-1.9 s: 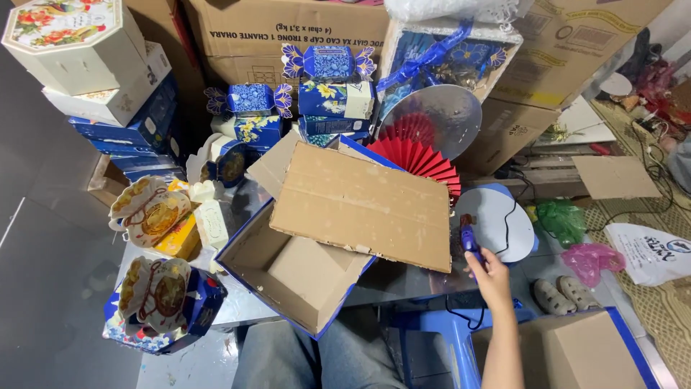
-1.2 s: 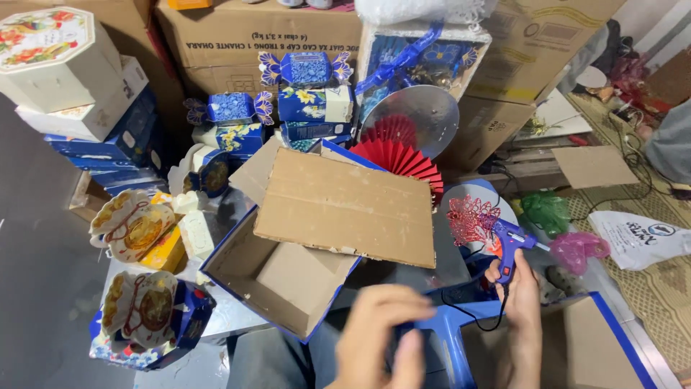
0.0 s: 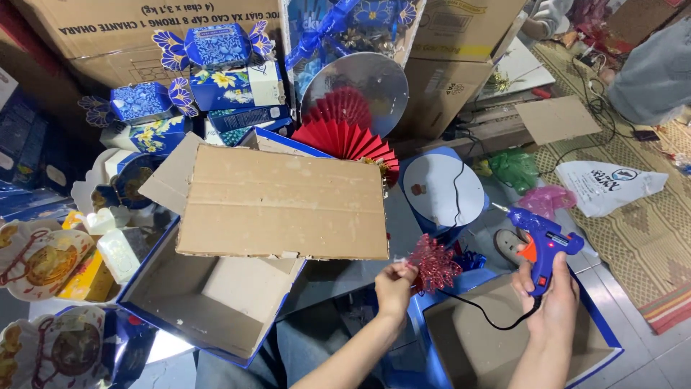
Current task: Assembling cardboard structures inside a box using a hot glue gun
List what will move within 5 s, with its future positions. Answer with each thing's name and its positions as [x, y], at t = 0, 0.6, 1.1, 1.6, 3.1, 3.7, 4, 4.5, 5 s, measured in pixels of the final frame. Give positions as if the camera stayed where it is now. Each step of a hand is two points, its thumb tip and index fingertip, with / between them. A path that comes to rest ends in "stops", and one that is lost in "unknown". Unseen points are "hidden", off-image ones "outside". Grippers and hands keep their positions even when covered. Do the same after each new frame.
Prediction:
blue hot glue gun: [543, 239] [534, 233] [504, 216] [506, 211] [439, 196] [449, 242] [442, 231] [432, 189] [440, 194]
red glitter ornament: [431, 264] [392, 258] stops
large corrugated cardboard sheet: [285, 204] [285, 204] [285, 204] [293, 161] outside outside outside outside outside
left hand: [415, 266]/[413, 266] [379, 270]/[377, 266] [359, 260]/[346, 260] [348, 259]/[326, 288] outside outside outside outside outside
right hand: [561, 251]/[530, 241] [551, 247]/[520, 233] [513, 226]/[492, 223] [500, 223]/[491, 226] [421, 212]/[422, 201] [431, 208]/[430, 196] [422, 206]/[421, 196] [423, 211]/[420, 201] [428, 214]/[426, 202]

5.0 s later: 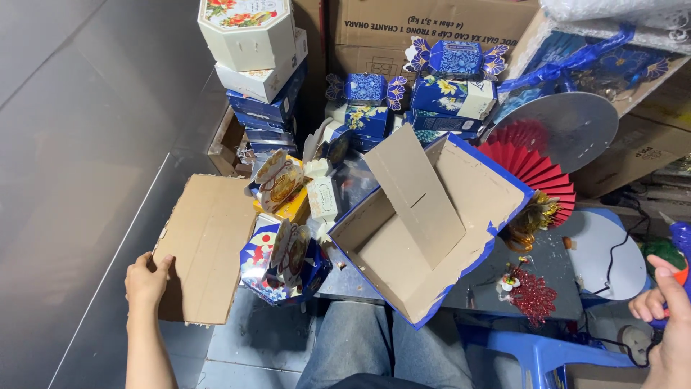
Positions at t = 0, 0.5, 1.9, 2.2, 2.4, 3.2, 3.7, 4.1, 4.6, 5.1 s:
blue hot glue gun: [681, 254] [687, 254] outside outside outside outside outside [618, 206] [675, 225] [658, 237]
large corrugated cardboard sheet: [203, 249] [209, 241] [324, 267] [449, 377] outside [484, 383] stops
slotted cardboard divider: [415, 198] [415, 198] [415, 198] [415, 198] [415, 198] [415, 198] [421, 192] [480, 188] [555, 219] [537, 237]
slotted cardboard divider: hidden hidden hidden hidden hidden hidden [420, 191] [496, 193] [438, 245] [565, 264]
left hand: [170, 257]/[149, 254] [182, 242]/[157, 242] [156, 290]/[155, 292] outside outside [418, 245]/[422, 243] [425, 201]/[414, 203] [479, 203]/[461, 201] [411, 217]/[402, 214] [510, 233]/[489, 255]
right hand: [659, 269]/[649, 256] [657, 267]/[645, 255] [684, 285]/[675, 273] outside outside outside/[684, 280] [659, 269]/[638, 252] [565, 210]/[582, 191] [600, 215]/[625, 208] [581, 232]/[619, 220]

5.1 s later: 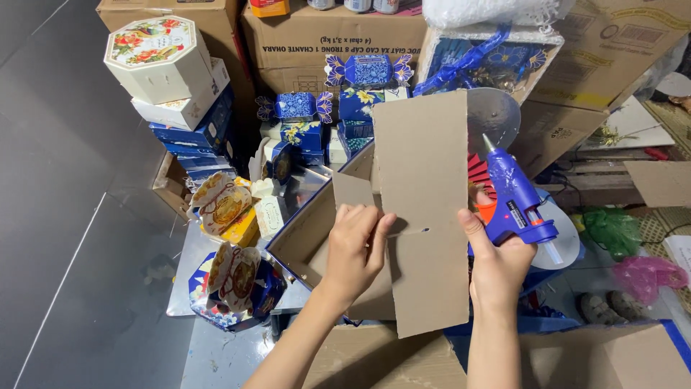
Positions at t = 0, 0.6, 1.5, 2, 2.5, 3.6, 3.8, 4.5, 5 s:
blue hot glue gun: [514, 200] [525, 204] [511, 217] [502, 218] [497, 225] [505, 228] [505, 225] [539, 229] [532, 237]
slotted cardboard divider: [425, 216] [445, 237] [433, 255] [427, 257] [426, 265] [435, 276] [425, 268] [467, 273] [454, 276]
left hand: [392, 215]/[381, 238] [389, 258]/[375, 297] [392, 250]/[372, 267] [386, 244]/[380, 263] [389, 270]/[354, 290] [381, 266]/[359, 287] [386, 255]/[360, 271] [368, 292]/[349, 309] [398, 256]/[379, 271]
right hand: [457, 206]/[487, 191] [480, 213]/[488, 198] [472, 227]/[484, 209] [464, 227]/[473, 206] [462, 236]/[464, 215] [470, 241]/[471, 216] [469, 238]/[481, 238] [503, 242]/[514, 239] [498, 246]/[509, 243]

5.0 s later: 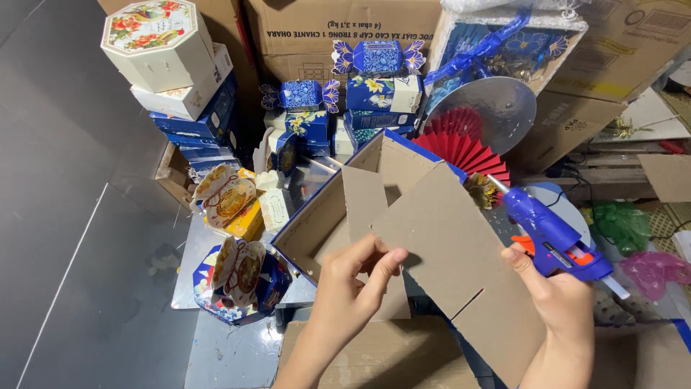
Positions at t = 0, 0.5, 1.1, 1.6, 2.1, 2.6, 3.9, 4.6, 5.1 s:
blue hot glue gun: [551, 239] [553, 244] [538, 228] [553, 233] [580, 238] [600, 244] [690, 261] [530, 234] [535, 236]
slotted cardboard divider: [470, 281] [481, 291] [392, 328] [368, 336] [370, 331] [376, 328] [477, 294] [438, 262] [471, 292]
left hand: [413, 261]/[391, 276] [391, 277]/[384, 307] [387, 279]/[368, 308] outside/[422, 338] [403, 355]/[399, 324] [397, 350]/[388, 322] [453, 306]/[431, 326] [391, 223]/[385, 237] [404, 320]/[399, 335]
right hand: [514, 247]/[525, 245] [516, 252]/[524, 248] [501, 234]/[502, 210] [517, 236]/[519, 216] [539, 240]/[537, 220] [555, 242]/[558, 220] [621, 247]/[642, 232] [477, 244]/[499, 219] [490, 262]/[480, 220]

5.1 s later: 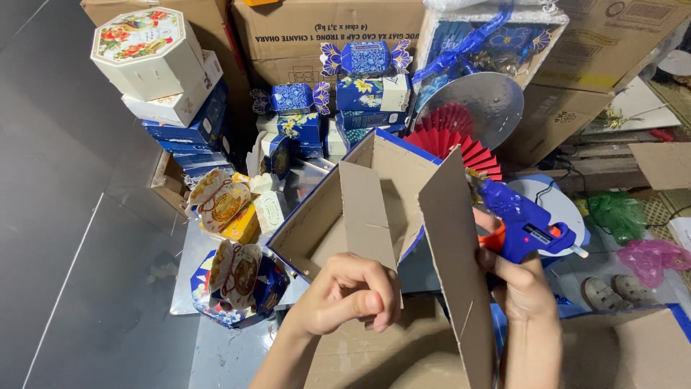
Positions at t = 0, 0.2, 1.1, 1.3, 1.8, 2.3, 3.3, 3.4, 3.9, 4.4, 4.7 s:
blue hot glue gun: [521, 224] [548, 222] [515, 230] [524, 227] [525, 228] [499, 227] [510, 241] [502, 243] [482, 250] [508, 253] [526, 248]
slotted cardboard divider: [462, 281] [472, 275] [447, 282] [437, 270] [371, 225] [380, 240] [380, 251] [385, 252] [383, 251] [358, 241] [374, 249]
left hand: [390, 306]/[388, 321] [419, 302]/[423, 332] [400, 315]/[392, 339] [368, 251]/[406, 275] [347, 222]/[349, 225] [359, 233]/[367, 226] [341, 226]/[352, 218] [347, 227]/[356, 219] [345, 227]/[337, 259] [313, 219]/[324, 213] [332, 223]/[342, 216]
right hand: [479, 250]/[469, 211] [498, 242]/[496, 207] [472, 252]/[482, 220] [475, 244]/[498, 215] [476, 238]/[483, 205] [447, 247]/[463, 208] [464, 247]/[458, 250] [456, 251]/[451, 255] [440, 260]/[440, 242] [458, 274]/[451, 232] [459, 267]/[465, 222]

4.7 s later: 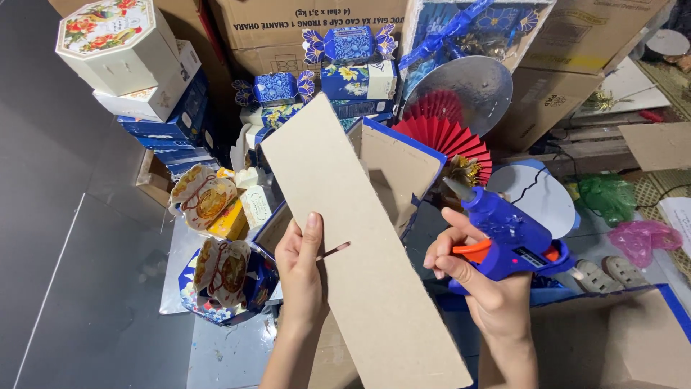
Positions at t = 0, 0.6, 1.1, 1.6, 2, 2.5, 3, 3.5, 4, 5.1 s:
blue hot glue gun: [510, 238] [473, 235] [548, 251] [476, 252] [481, 243] [537, 240] [467, 248] [499, 251] [463, 251] [454, 256]
slotted cardboard divider: [356, 243] [357, 240] [335, 236] [343, 231] [340, 229] [320, 226] [322, 226] [315, 224] [322, 226] [312, 225]
left hand: [313, 219]/[324, 211] [325, 229]/[327, 251] [285, 218]/[289, 203] [302, 230]/[311, 221] [302, 238]/[311, 233] [272, 222]/[271, 197] [286, 236]/[285, 214] [275, 222]/[281, 212] [284, 232]/[283, 213] [272, 232]/[273, 212]
right hand: [443, 259]/[448, 212] [426, 251]/[431, 252] [480, 273]/[479, 218] [428, 272]/[433, 253] [432, 266]/[440, 250] [475, 266]/[476, 206] [426, 268]/[432, 257] [446, 274]/[443, 244] [424, 274]/[433, 219] [419, 275]/[422, 267]

